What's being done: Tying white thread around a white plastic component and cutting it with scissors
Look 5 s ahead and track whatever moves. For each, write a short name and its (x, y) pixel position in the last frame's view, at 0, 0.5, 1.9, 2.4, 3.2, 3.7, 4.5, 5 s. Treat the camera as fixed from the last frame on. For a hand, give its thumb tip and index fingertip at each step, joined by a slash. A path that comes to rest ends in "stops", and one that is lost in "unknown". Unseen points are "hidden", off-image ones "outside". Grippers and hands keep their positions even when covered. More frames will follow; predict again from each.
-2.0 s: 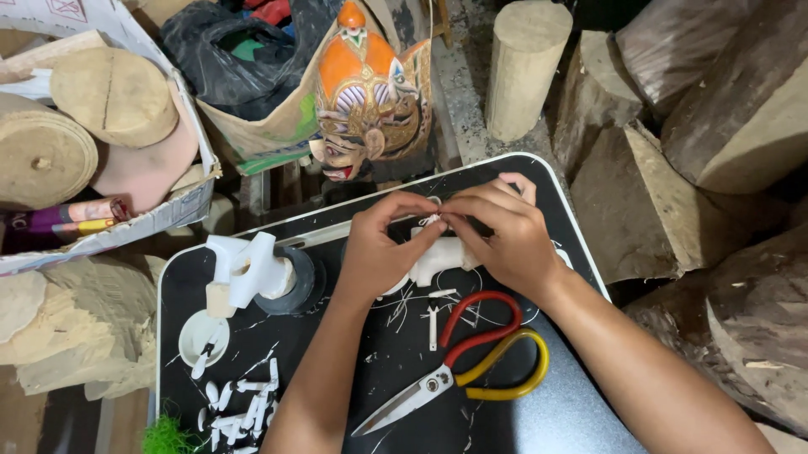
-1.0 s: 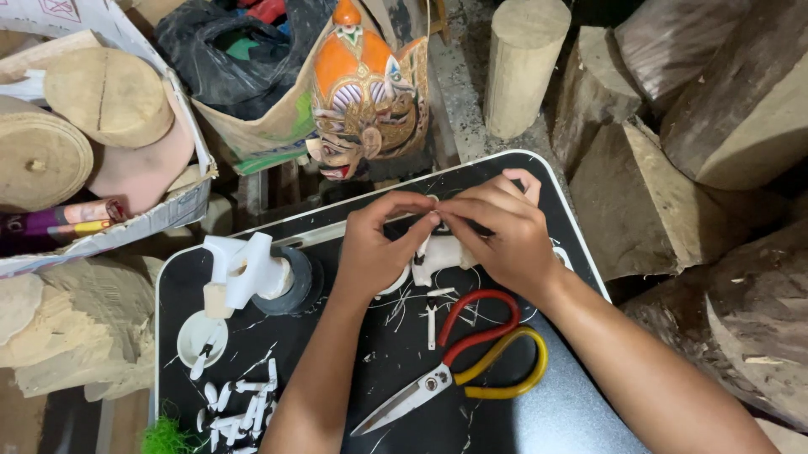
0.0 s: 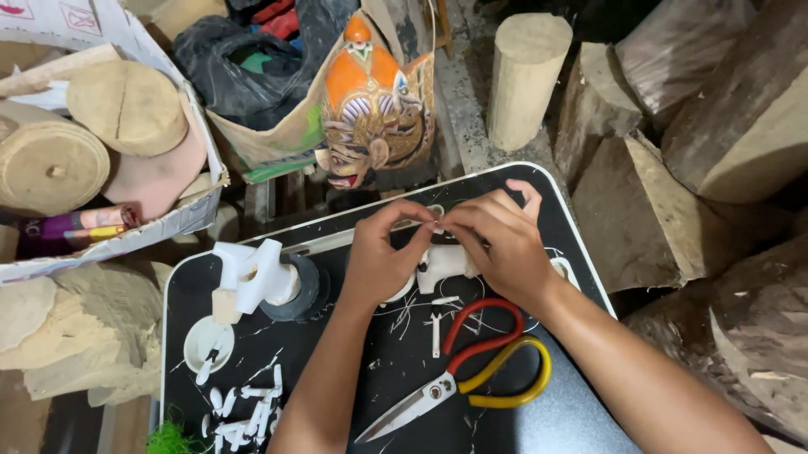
small white jointed puppet arm with thread: (432, 232) (418, 231) (420, 244) (414, 249) (415, 223) (406, 235) (414, 245) (426, 237)
left hand: (432, 225)/(433, 220) (409, 212)/(415, 214) (414, 214)/(420, 216) (421, 223)/(425, 223) (412, 205)/(413, 206) (405, 203)/(403, 202) (430, 222)/(429, 217) (447, 240)/(438, 214)
right hand: (447, 222)/(444, 222) (435, 237)/(438, 227) (452, 233)/(456, 243) (451, 224)/(457, 238) (446, 225)/(455, 233) (431, 249)/(436, 256) (447, 230)/(455, 235) (457, 220)/(463, 236)

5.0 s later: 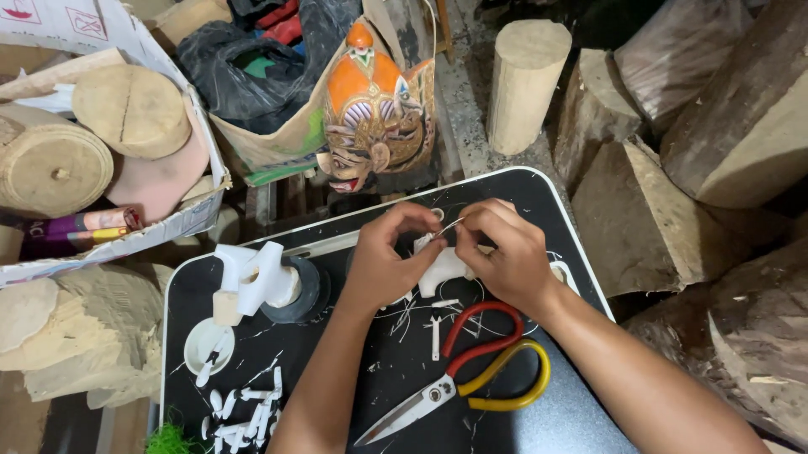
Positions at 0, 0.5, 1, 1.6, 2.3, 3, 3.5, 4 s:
scissors with red and yellow handles: (456, 380) (456, 380) (456, 380) (456, 380) (456, 380) (470, 373) (463, 363) (493, 279)
small white jointed puppet arm with thread: (427, 240) (431, 236) (434, 230) (433, 230) (433, 228) (436, 231) (435, 229) (434, 223)
left hand: (447, 243)/(438, 218) (442, 234)/(440, 219) (440, 233)/(435, 220) (443, 232)/(441, 219) (434, 222)/(436, 223) stops
right hand: (457, 223)/(463, 239) (472, 214)/(488, 229) (444, 236)/(438, 220) (455, 220)/(455, 218) (466, 361)/(454, 350) (496, 389)/(458, 351) (502, 368)/(444, 336) (484, 317)/(491, 273)

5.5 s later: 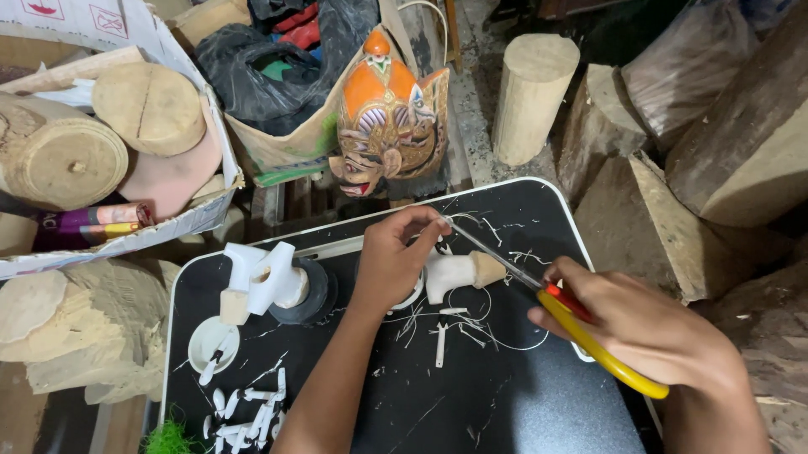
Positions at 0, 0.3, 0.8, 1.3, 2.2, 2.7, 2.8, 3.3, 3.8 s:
scissors with red and yellow handles: (540, 289) (533, 287) (531, 289) (529, 284) (481, 357) (460, 360) stops
left hand: (441, 223)/(446, 229) (440, 224)/(447, 228) (439, 224)/(441, 226) (438, 223)/(441, 223) (438, 222)/(436, 220) (445, 225)/(445, 211) (446, 227)/(444, 215) (452, 229)/(447, 216) (453, 231)/(449, 220)
right hand: (535, 319)/(559, 309) (524, 315)/(548, 313) (515, 310)/(535, 312) (515, 307)/(533, 309) (516, 370)/(468, 340) (485, 368)/(444, 325) (457, 354)/(458, 330) (457, 233)/(449, 221) (463, 230)/(452, 226)

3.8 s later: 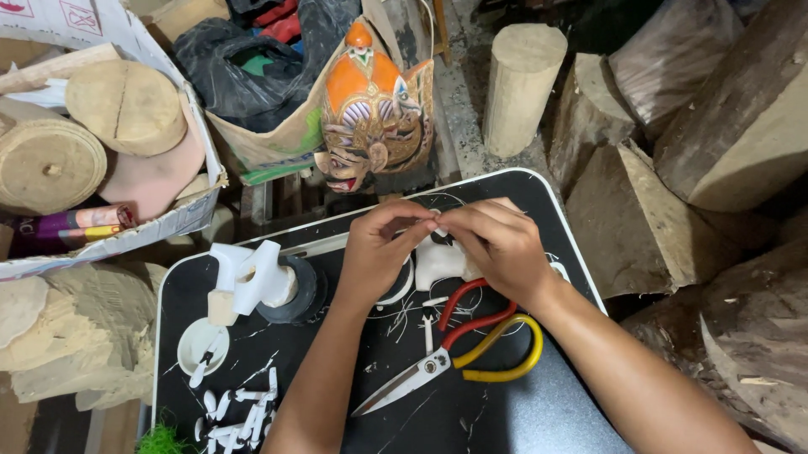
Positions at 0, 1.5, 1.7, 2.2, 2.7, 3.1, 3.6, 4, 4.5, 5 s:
small white jointed puppet arm with thread: (438, 228) (425, 244) (426, 245) (430, 246) (435, 238) (451, 216) (479, 213) stops
white puppet torso with wooden base: (444, 262) (444, 262) (444, 262) (444, 262) (444, 262) (444, 262) (444, 262) (444, 262) (440, 262) (439, 232)
left hand: (439, 225)/(434, 214) (425, 219)/(427, 232) (426, 220)/(427, 231) (434, 224)/(433, 228) (434, 223)/(436, 215) (401, 204)/(417, 192) (410, 211)/(425, 206) (419, 222)/(431, 212) (417, 222)/(427, 205) (431, 235)/(420, 182)
right hand: (448, 224)/(437, 220) (437, 238)/(438, 234) (438, 239)/(439, 237) (444, 236)/(446, 229) (435, 243)/(439, 216) (461, 214)/(470, 195) (487, 212)/(497, 200) (481, 217)/(486, 189) (448, 285)/(438, 243) (437, 256)/(464, 200)

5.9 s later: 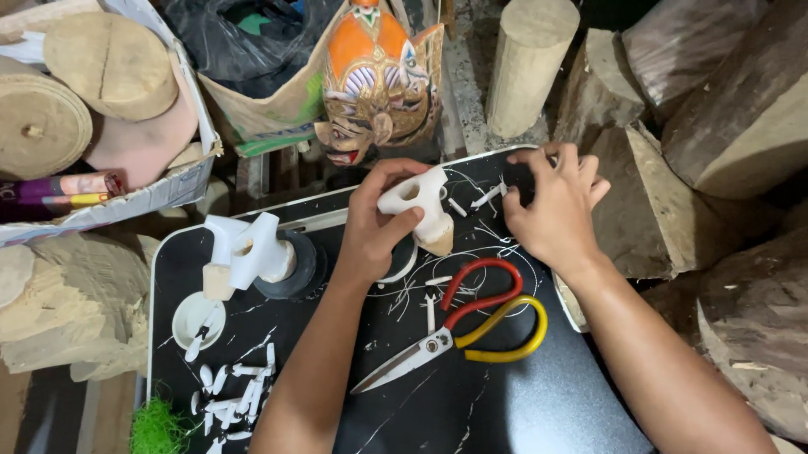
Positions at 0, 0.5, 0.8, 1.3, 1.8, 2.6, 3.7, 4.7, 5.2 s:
white puppet torso with wooden base: (422, 208) (427, 213) (429, 213) (429, 211) (430, 210) (446, 227) (426, 201) (428, 193) (427, 194)
left hand: (423, 208)/(422, 168) (426, 213)/(430, 175) (429, 214)/(432, 178) (430, 217)/(433, 179) (431, 217)/(435, 180) (453, 237)/(461, 197) (443, 215)/(446, 172) (433, 210)/(434, 168) (432, 210)/(435, 168)
right hand: (514, 198)/(514, 166) (467, 199)/(451, 185) (462, 200)/(456, 189) (465, 204)/(463, 196) (467, 203)/(468, 194) (507, 165)/(509, 166) (499, 173)/(502, 172) (505, 192)/(505, 188) (501, 204)/(501, 196)

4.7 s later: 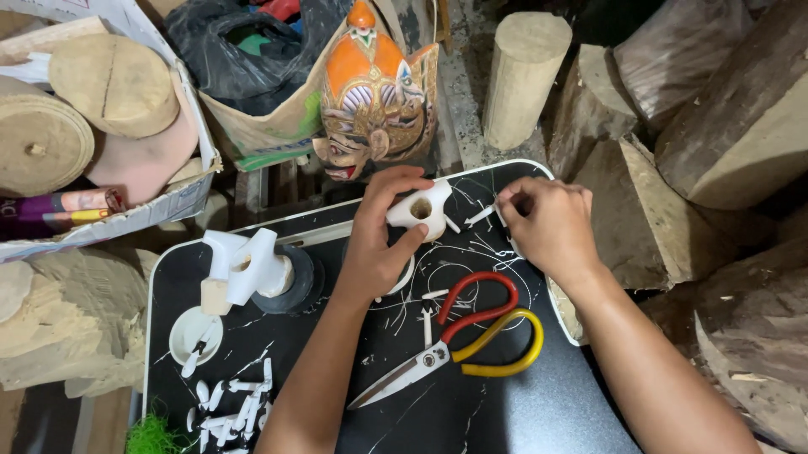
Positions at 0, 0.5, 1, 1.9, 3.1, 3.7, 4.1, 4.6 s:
small white jointed puppet arm with thread: (481, 214) (480, 217) (485, 209) (496, 183) (451, 209) (439, 220) (445, 216) (485, 181)
left hand: (429, 225)/(430, 184) (429, 225)/(431, 183) (427, 225)/(430, 183) (454, 235)/(440, 191) (426, 205)/(426, 201) (421, 202)/(418, 201) (431, 212)/(419, 187) (451, 220)/(429, 199)
right hand: (501, 206)/(501, 202) (497, 218)/(496, 210) (498, 209)/(501, 200) (515, 176)/(524, 174) (469, 218)/(473, 216) (452, 233)/(455, 230) (458, 231)/(463, 225) (491, 196)/(501, 191)

